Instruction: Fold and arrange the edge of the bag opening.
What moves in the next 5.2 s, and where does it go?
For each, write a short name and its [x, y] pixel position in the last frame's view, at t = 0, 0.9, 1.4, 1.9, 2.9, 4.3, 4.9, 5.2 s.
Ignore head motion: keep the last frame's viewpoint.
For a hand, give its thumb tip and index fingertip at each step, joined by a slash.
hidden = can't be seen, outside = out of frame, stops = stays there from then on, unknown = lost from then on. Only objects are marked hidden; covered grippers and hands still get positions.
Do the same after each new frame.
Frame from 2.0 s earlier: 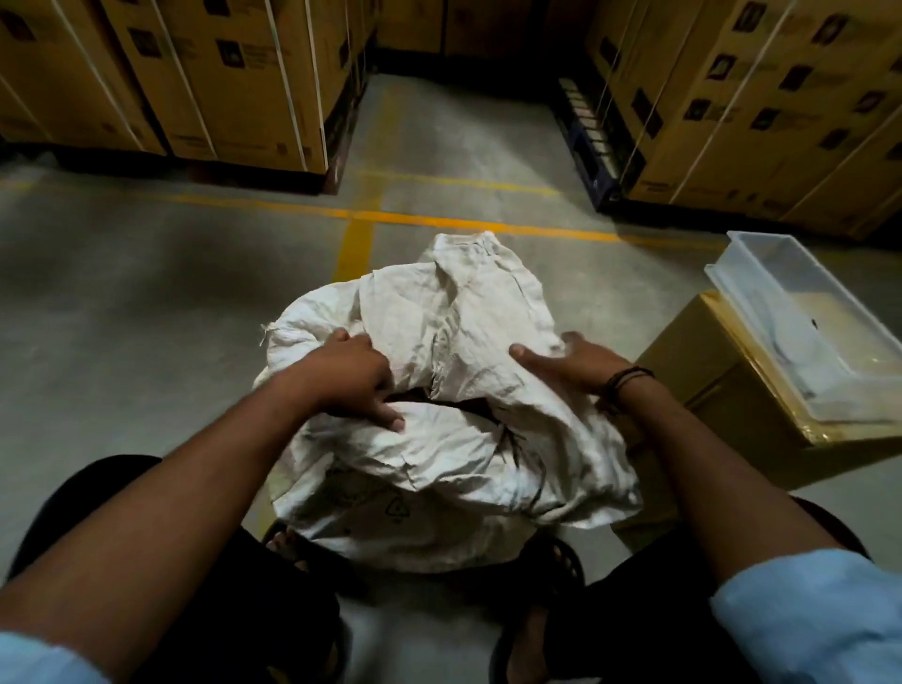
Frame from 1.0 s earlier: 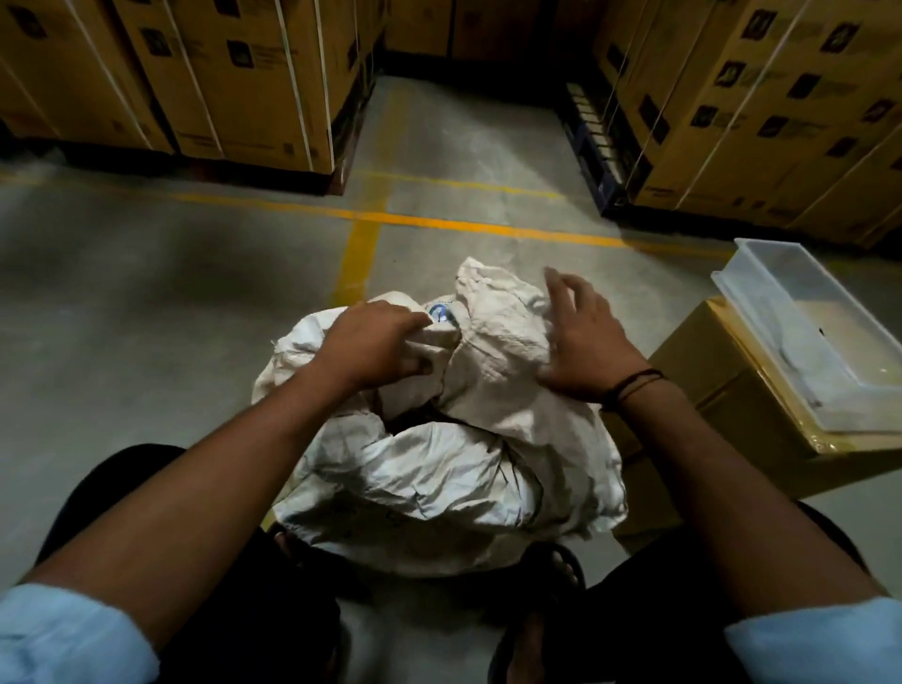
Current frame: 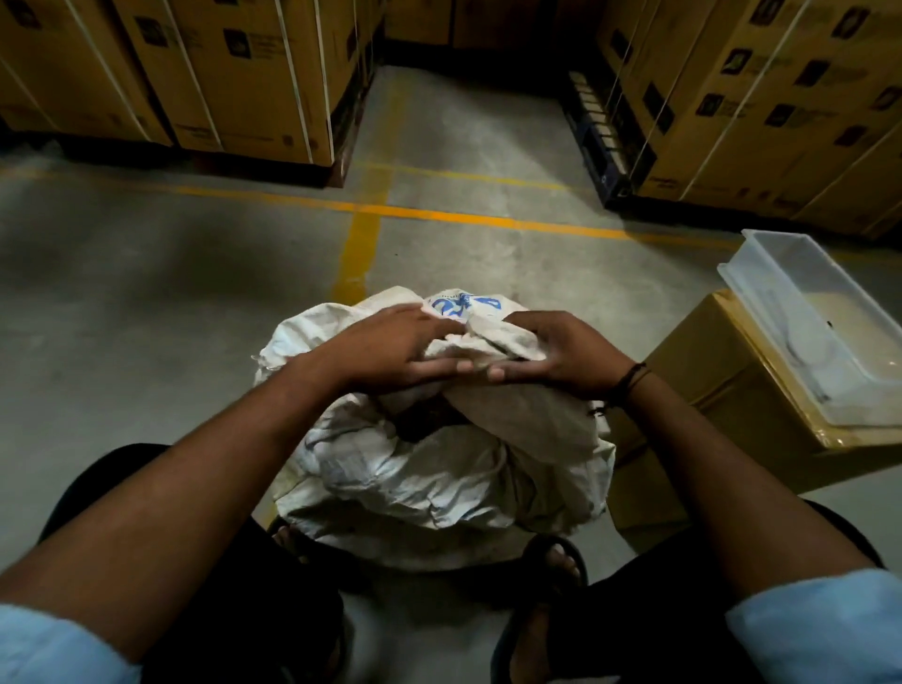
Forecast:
white woven sack: [440, 429] [432, 430] [421, 436] [428, 433] [426, 420] [429, 415] [432, 424] [441, 425]
left hand: [472, 366]/[463, 342] [447, 329]/[441, 311] [419, 307]/[432, 328] [446, 315]/[444, 293] [397, 273]/[377, 291] [526, 453]/[519, 336] [459, 383]/[468, 349] [514, 392]/[505, 316]
right hand: [486, 370]/[486, 341] [443, 353]/[468, 349] [409, 360]/[447, 273] [456, 359]/[452, 309] [504, 296]/[494, 313] [575, 318]/[556, 324] [492, 415]/[477, 324] [535, 310]/[534, 266]

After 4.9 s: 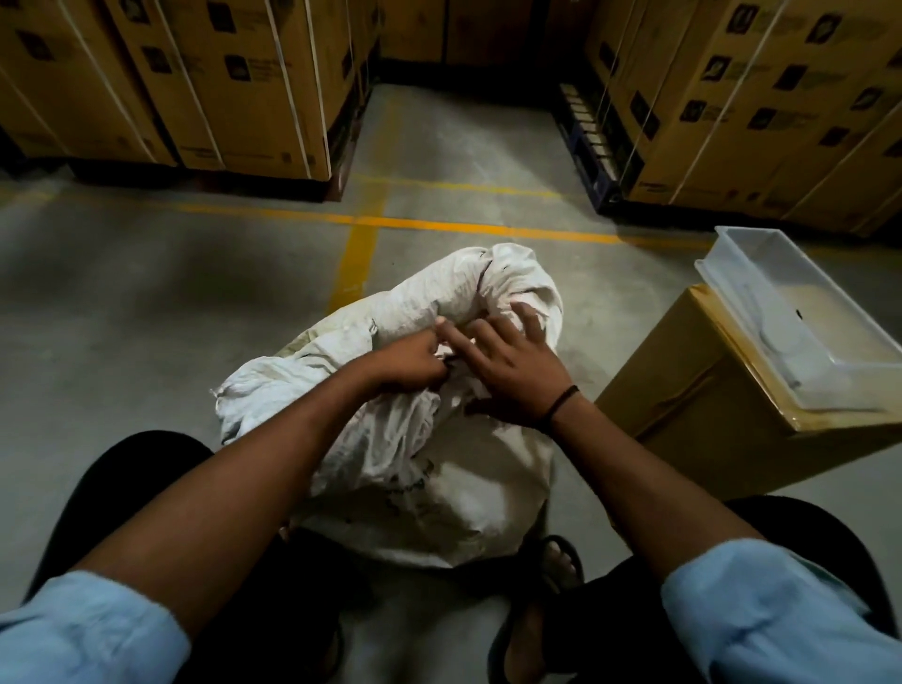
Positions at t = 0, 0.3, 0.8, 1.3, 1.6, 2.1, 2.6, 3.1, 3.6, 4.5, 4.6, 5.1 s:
white woven sack: [416, 416] [422, 414] [422, 416] [420, 417] [432, 420] [433, 421] [435, 422] [434, 422] [434, 418] [440, 412] [443, 408] [427, 394]
left hand: [440, 375]/[451, 344] [490, 381]/[482, 311] [513, 423]/[489, 347] [478, 423]/[492, 394] [438, 432]/[444, 383] [460, 407]/[465, 331] [472, 444]/[473, 392] [457, 445]/[482, 400] [448, 432]/[455, 409] [398, 337]/[365, 342] [383, 313]/[370, 340] [371, 268]/[334, 297]
right hand: [474, 406]/[456, 319] [508, 303]/[504, 262] [511, 392]/[510, 358] [501, 422]/[491, 331] [510, 397]/[500, 355] [489, 359]/[481, 309] [488, 425]/[481, 390] [474, 462]/[480, 422] [449, 474]/[458, 418] [369, 476]/[398, 376] [382, 462]/[416, 362] [411, 498]/[430, 397]

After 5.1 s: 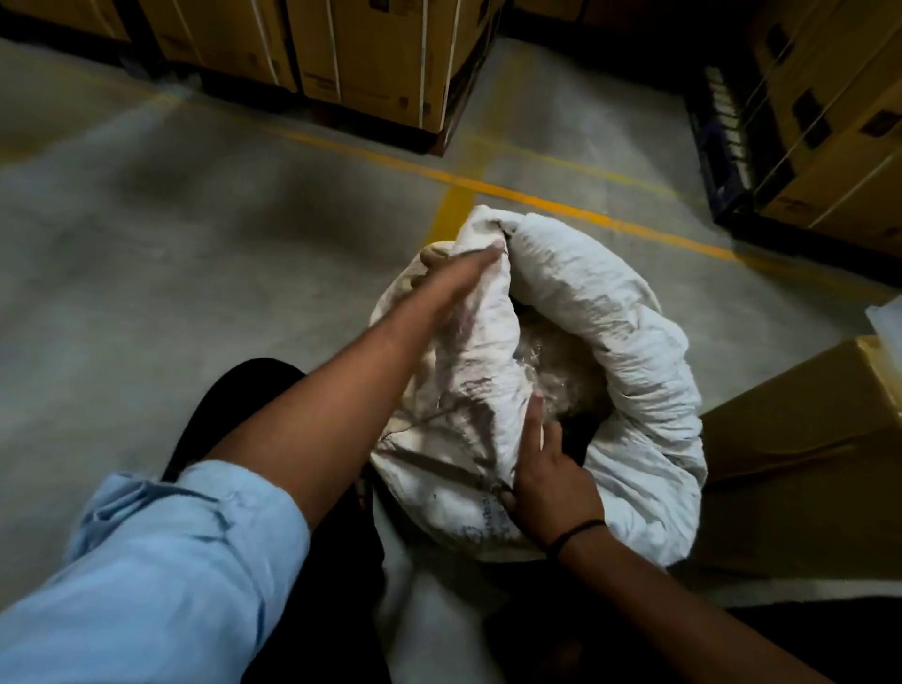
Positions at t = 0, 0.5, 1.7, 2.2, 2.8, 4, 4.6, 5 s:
white woven sack: [536, 388] [536, 386] [528, 397] [528, 396] [522, 384] [512, 397] [526, 406] [541, 407]
left hand: [509, 241]/[452, 261] [500, 284]/[513, 304] [445, 309]/[459, 324] [471, 284]/[420, 245] [488, 330]/[460, 243] [453, 266]/[453, 227] [593, 349]/[584, 296] [596, 267]/[579, 286]
right hand: [494, 488]/[542, 392] [489, 447]/[543, 359] [439, 437]/[504, 363] [445, 424]/[475, 396] [501, 306]/[540, 242] [603, 260]/[615, 256] [585, 370]/[665, 335] [658, 301]/[614, 320]

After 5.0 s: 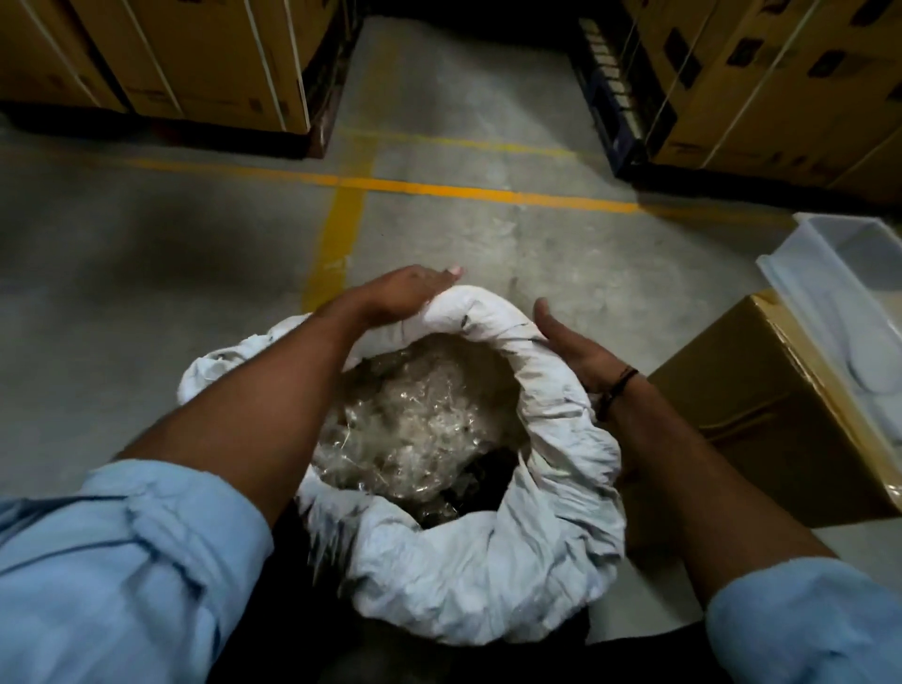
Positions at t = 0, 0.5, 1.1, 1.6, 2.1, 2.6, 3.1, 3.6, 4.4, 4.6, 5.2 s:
white woven sack: [430, 454] [409, 459] [390, 462] [394, 465] [398, 476] [397, 470] [402, 458] [405, 482] [407, 467] [408, 468] [415, 455]
left hand: [462, 273]/[456, 293] [452, 303]/[429, 272] [530, 530]/[481, 426] [500, 518]/[476, 441] [468, 514]/[502, 419] [538, 573]/[493, 426] [484, 561]/[477, 509] [301, 432]/[237, 482] [289, 419]/[241, 452] [264, 415]/[281, 411] [231, 401]/[283, 388]
right hand: [527, 307]/[491, 334] [536, 375]/[588, 374] [566, 347]/[549, 364] [474, 434]/[601, 398] [548, 416]/[597, 394] [556, 444]/[547, 437] [498, 467]/[589, 450] [430, 454]/[480, 380] [394, 606]/[366, 517] [391, 588]/[377, 498] [416, 498]/[396, 450]

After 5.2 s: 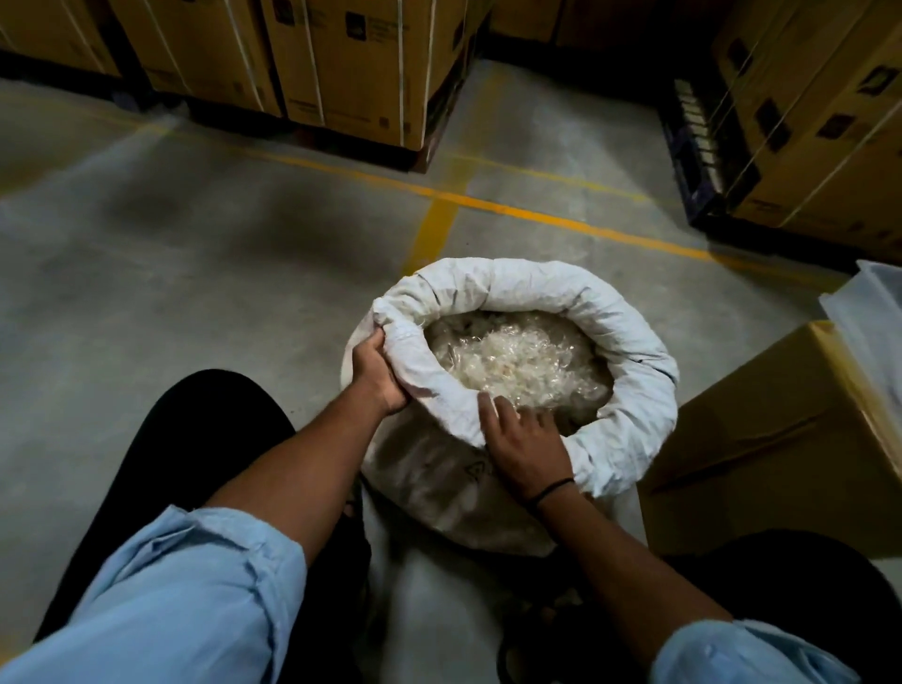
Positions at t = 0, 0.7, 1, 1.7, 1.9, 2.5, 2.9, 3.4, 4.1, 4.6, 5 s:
left hand: [382, 330]/[417, 329] [470, 496]/[513, 425] [475, 474]/[487, 418] [470, 508]/[473, 466] [473, 495]/[483, 459] [542, 511]/[556, 436] [550, 516]/[532, 434] [592, 472]/[558, 417] [504, 303]/[495, 269] [488, 277]/[482, 293] [471, 260]/[450, 271]
right hand: [501, 433]/[493, 392] [502, 464]/[503, 446] [503, 453]/[498, 423] [486, 521]/[490, 475] [497, 511]/[493, 445] [596, 404]/[660, 384] [595, 393]/[636, 417] [628, 355]/[697, 344] [540, 315]/[568, 267] [552, 284]/[556, 308] [522, 266]/[519, 251]

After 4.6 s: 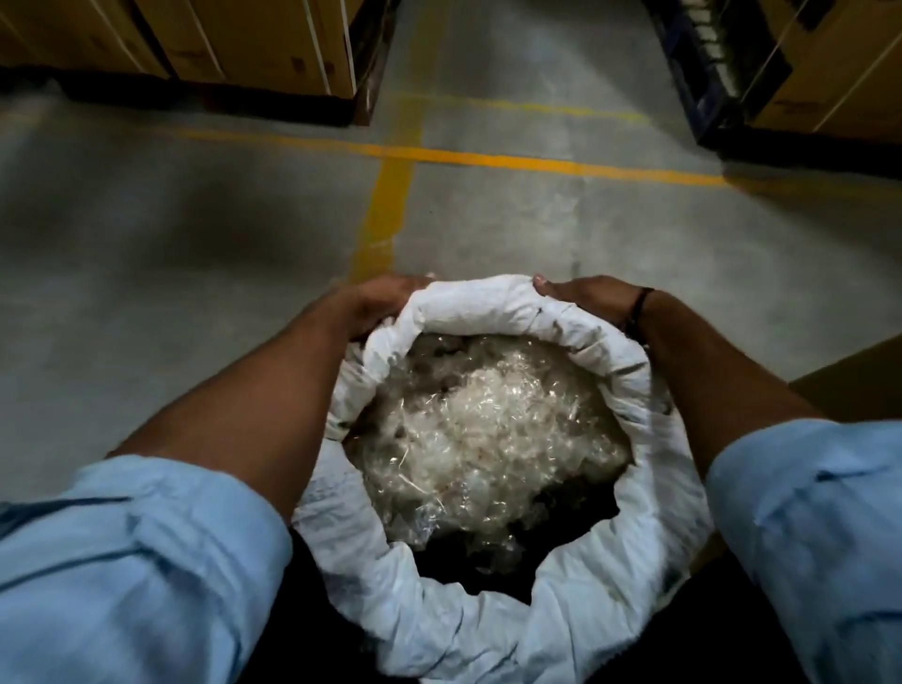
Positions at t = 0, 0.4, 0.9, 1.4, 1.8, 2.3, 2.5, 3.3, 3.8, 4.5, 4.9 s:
white woven sack: [493, 465] [481, 464] [470, 470] [457, 468] [472, 459] [472, 488] [475, 489] [484, 476] [482, 497] [479, 507] [483, 497]
left hand: [442, 288]/[438, 309] [413, 268]/[389, 284] [369, 367]/[329, 326] [331, 328]/[340, 357] [300, 311]/[274, 351] [339, 423]/[244, 419] [345, 460]/[263, 432] [297, 427]/[291, 427] [453, 577]/[478, 545] [462, 656]/[460, 567] [454, 642]/[457, 559]
right hand: [535, 287]/[544, 314] [488, 270]/[480, 245] [389, 385]/[371, 320] [357, 303]/[404, 323] [320, 335]/[321, 309] [279, 572]/[344, 463] [313, 646]/[358, 510] [374, 622]/[364, 495] [481, 635]/[460, 557] outside/[482, 574] [526, 593]/[521, 582]

